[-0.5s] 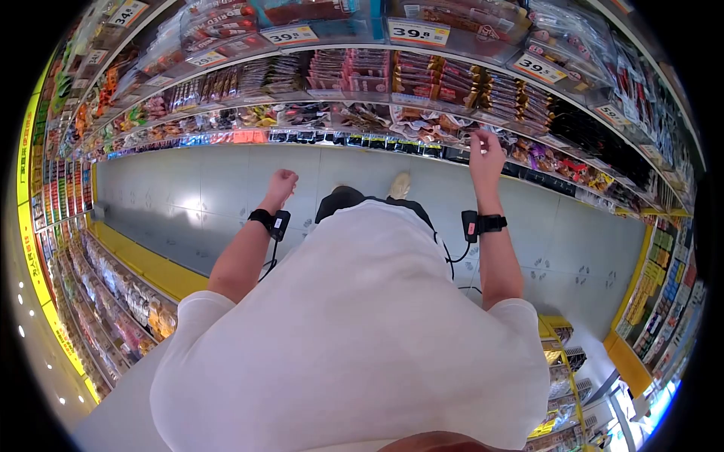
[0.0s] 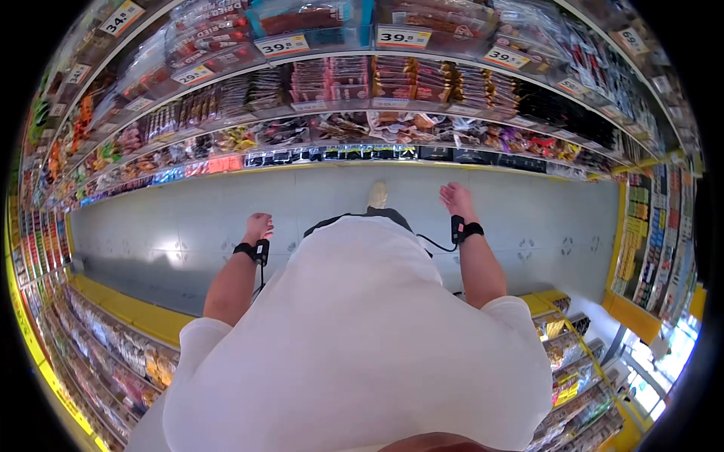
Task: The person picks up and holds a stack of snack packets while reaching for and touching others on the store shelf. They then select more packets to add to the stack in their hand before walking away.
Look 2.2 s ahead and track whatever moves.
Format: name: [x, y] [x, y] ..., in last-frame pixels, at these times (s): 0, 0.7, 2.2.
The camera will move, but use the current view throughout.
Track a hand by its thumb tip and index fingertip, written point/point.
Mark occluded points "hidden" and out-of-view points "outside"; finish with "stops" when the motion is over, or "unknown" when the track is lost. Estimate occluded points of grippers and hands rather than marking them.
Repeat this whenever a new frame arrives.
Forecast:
left hand: [270, 216]/[271, 216] [259, 263]/[261, 264] [348, 245]/[345, 244]
right hand: [449, 183]/[446, 185] [429, 240]/[428, 240] [495, 285]/[491, 285]

